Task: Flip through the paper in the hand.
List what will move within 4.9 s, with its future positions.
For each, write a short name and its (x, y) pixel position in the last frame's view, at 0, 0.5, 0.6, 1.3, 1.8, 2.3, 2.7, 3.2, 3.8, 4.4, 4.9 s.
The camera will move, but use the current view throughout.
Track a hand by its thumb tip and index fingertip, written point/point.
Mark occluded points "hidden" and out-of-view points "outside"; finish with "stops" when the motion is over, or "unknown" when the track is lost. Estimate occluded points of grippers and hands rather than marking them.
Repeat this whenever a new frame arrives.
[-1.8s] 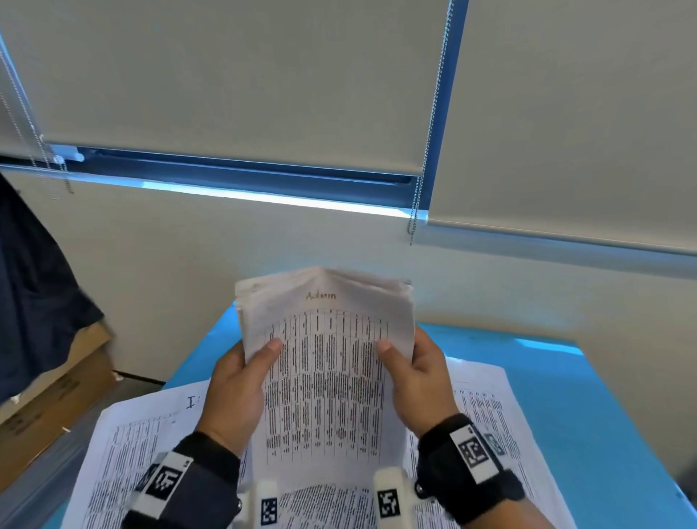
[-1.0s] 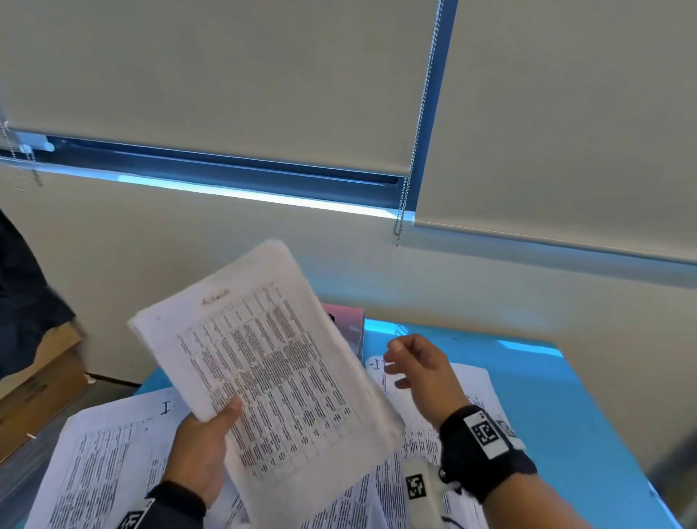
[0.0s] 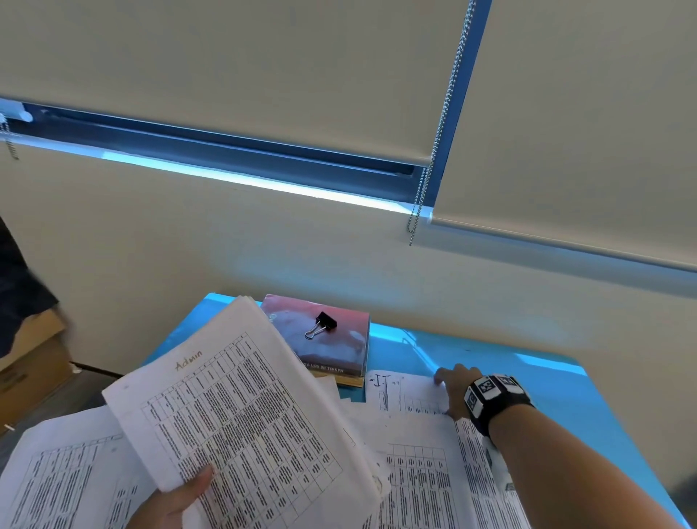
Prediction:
stack of printed papers: (248, 425) (248, 432) (245, 430) (246, 436) (249, 431) (246, 432) (268, 428) (269, 391) (282, 369) (339, 410) (343, 391)
printed sheets marked ADMIN 22: (441, 420) (436, 431) (447, 439) (450, 444) (432, 424) (531, 468) (569, 348) (500, 444) outside (375, 493) (401, 506)
left hand: (212, 457)/(193, 413) (212, 458)/(203, 431) (212, 459)/(202, 429) (213, 458)/(207, 426) (210, 460)/(198, 428) (214, 461)/(203, 432) (238, 455)/(243, 429) (268, 398)/(274, 391) (269, 408)/(300, 400) (274, 422)/(284, 405) (282, 396)/(279, 362)
right hand: (443, 415)/(437, 382) (452, 390)/(455, 373) (468, 387)/(465, 375) (477, 390)/(468, 392) (448, 395)/(447, 383) (488, 374)/(482, 363) (567, 260)/(561, 256) (528, 281)/(550, 257) (442, 313)/(456, 308) (450, 401)/(474, 348) (429, 381)/(432, 377)

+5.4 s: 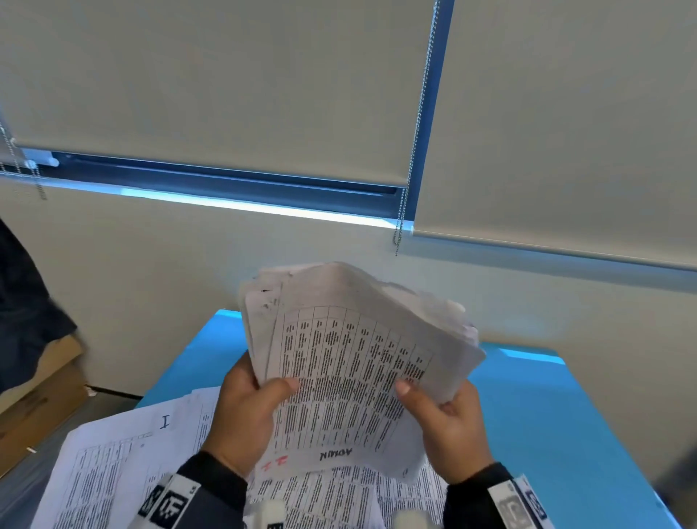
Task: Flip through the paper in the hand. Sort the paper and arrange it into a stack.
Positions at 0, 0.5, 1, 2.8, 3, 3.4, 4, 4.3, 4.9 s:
stack of printed papers: (346, 376) (352, 383) (520, 378) hidden hidden hidden (477, 405) stops
printed sheets marked H.R.: hidden (308, 511) (308, 511) hidden hidden hidden (317, 499) (323, 520) (333, 513)
left hand: (299, 379)/(299, 353) (297, 376)/(307, 370) (261, 419)/(264, 410) unknown
right hand: (402, 388)/(396, 370) (397, 409)/(389, 395) (559, 405)/(549, 390) unknown

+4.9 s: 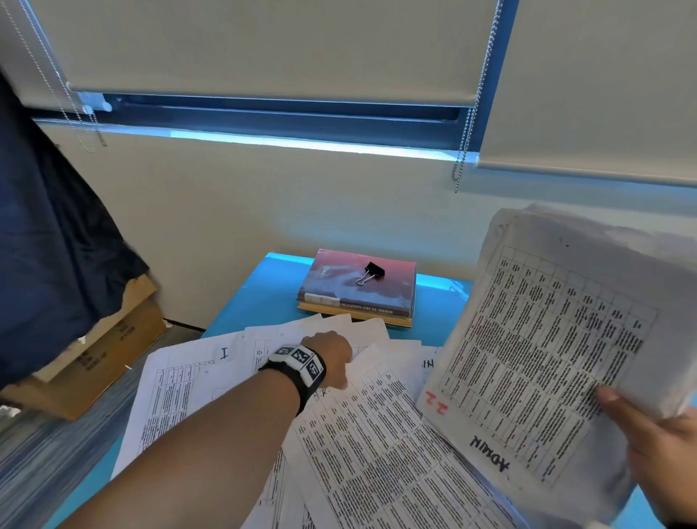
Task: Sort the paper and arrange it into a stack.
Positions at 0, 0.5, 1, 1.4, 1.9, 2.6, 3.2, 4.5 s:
stack of printed papers: (555, 358) (630, 310) (550, 298) (440, 335) (421, 352) (404, 318) (406, 322) (544, 359)
printed sheets marked H.R.: (387, 447) (395, 424) (466, 356) (428, 351) (432, 363) (407, 325) (411, 327) hidden
printed sheets marked I.T.: hidden hidden (326, 466) (326, 466) (326, 466) (326, 466) (326, 466) (326, 411)
left hand: (349, 383)/(343, 363) (361, 338)/(366, 320) (445, 221)/(461, 199) (420, 231)/(415, 229) (352, 280)/(341, 255) (349, 284)/(350, 277) (363, 327)/(364, 309) (328, 362)/(320, 316)
right hand: (627, 402)/(603, 377) (662, 350)/(655, 353) (515, 331)/(500, 338) (502, 344)/(484, 321) (480, 339)/(472, 327) (468, 289)/(477, 276) (440, 334)/(437, 317) (573, 368)/(567, 367)

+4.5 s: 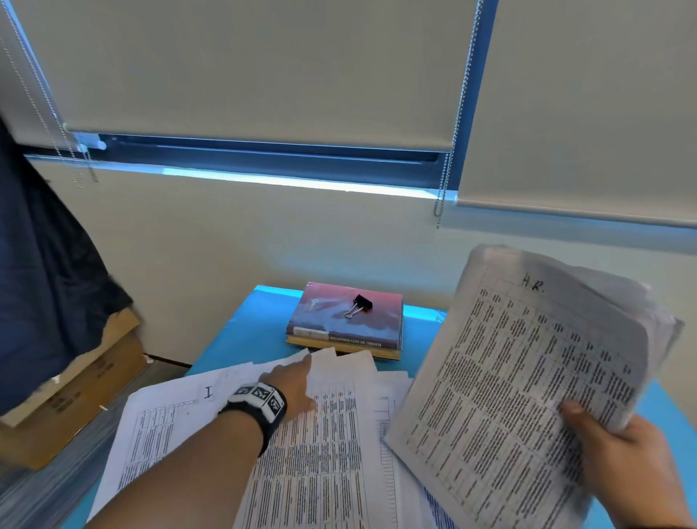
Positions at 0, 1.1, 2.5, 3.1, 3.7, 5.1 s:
stack of printed papers: (528, 393) (519, 394) (507, 386) (497, 383) (504, 386) (384, 386)
printed sheets marked I.T.: (316, 453) (280, 474) (288, 481) (284, 468) (288, 465) (415, 427)
left hand: (318, 399)/(309, 351) (260, 422)/(259, 397) (299, 424)/(289, 415) (268, 412)/(259, 395) (273, 388)/(261, 389) (406, 286)/(384, 259)
right hand: (556, 401)/(549, 401) (554, 404)/(555, 396) (563, 406)/(554, 399) (564, 408)/(551, 401) (540, 401)/(547, 424) (435, 370)/(433, 381)

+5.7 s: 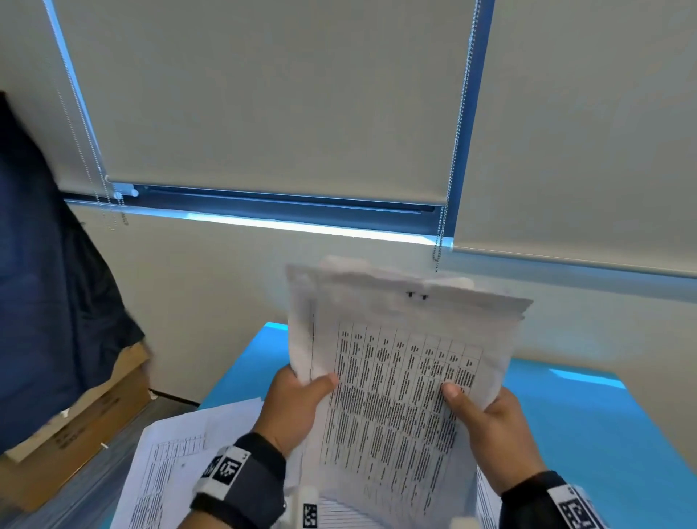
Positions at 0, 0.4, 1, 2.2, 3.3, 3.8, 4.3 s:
stack of printed papers: (397, 398) (390, 408) (414, 357) (361, 455) (350, 449) (365, 441) (373, 441)
left hand: (338, 378)/(337, 363) (340, 368)/(341, 340) (307, 387)/(292, 364) (277, 424)/(285, 413) (265, 420)/(272, 405) (275, 406)/(266, 371) (286, 437)/(296, 414)
right hand: (442, 382)/(439, 396) (442, 375)/(439, 372) (494, 357)/(489, 339) (489, 475)/(488, 474) (436, 436)/(423, 432) (458, 452)/(449, 427) (453, 452)/(449, 437)

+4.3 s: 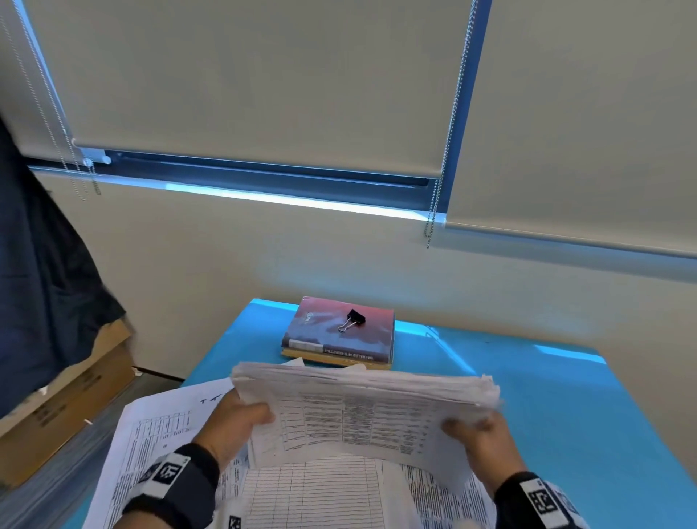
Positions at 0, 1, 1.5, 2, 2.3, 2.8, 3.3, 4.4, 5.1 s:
stack of printed papers: (362, 417) (361, 351) (392, 377) hidden hidden hidden hidden (462, 394) (484, 374)
sheets with blank table form: (316, 493) (316, 493) (316, 493) (316, 493) hidden hidden hidden (288, 482) (354, 417)
left hand: (273, 413)/(283, 391) (311, 328)/(310, 318) (328, 365)/(336, 354) unknown
right hand: (441, 426)/(437, 412) (420, 348)/(423, 325) (423, 392)/(415, 385) unknown

